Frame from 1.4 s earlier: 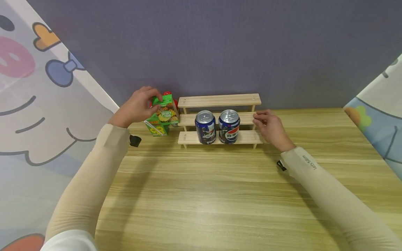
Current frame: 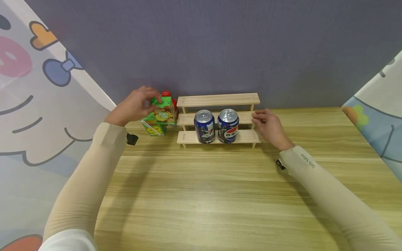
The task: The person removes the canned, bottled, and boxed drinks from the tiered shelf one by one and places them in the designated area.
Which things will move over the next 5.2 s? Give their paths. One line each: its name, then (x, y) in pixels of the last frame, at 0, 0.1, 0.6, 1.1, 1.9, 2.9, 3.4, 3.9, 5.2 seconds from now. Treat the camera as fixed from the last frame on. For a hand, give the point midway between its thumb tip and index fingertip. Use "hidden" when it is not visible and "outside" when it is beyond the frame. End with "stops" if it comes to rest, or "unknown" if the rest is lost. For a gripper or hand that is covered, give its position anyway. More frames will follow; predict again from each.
green juice box: (164, 111) (164, 111) (168, 116) (167, 119) (167, 122) stops
left hand: (155, 105) (156, 106) (161, 113) (159, 117) (160, 120) (160, 118) (166, 116) (178, 115) (208, 122)

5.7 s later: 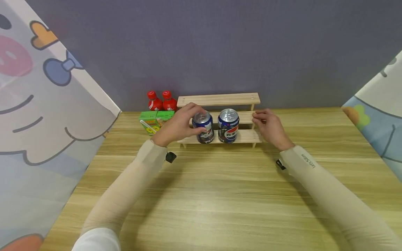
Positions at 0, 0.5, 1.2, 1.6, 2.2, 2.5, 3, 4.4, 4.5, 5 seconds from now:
blue Pepsi can with dark artwork: (203, 128) (185, 128) (161, 135) (154, 137) (150, 134) (150, 134) (150, 134) (153, 135) stops
left hand: (205, 123) (184, 124) (158, 133) (150, 134) (145, 130) (145, 129) (146, 128) (211, 120) (218, 121) (232, 122)

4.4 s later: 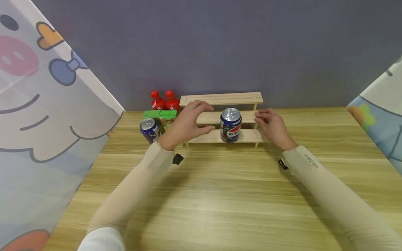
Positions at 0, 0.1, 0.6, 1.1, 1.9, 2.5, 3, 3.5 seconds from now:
blue Pepsi can with logo: (231, 125) (231, 125) (231, 125) (230, 126) (209, 125) (176, 122) (167, 126) hidden
left hand: (213, 119) (220, 120) (234, 121) (233, 121) (209, 120) (174, 119) (163, 123) unknown

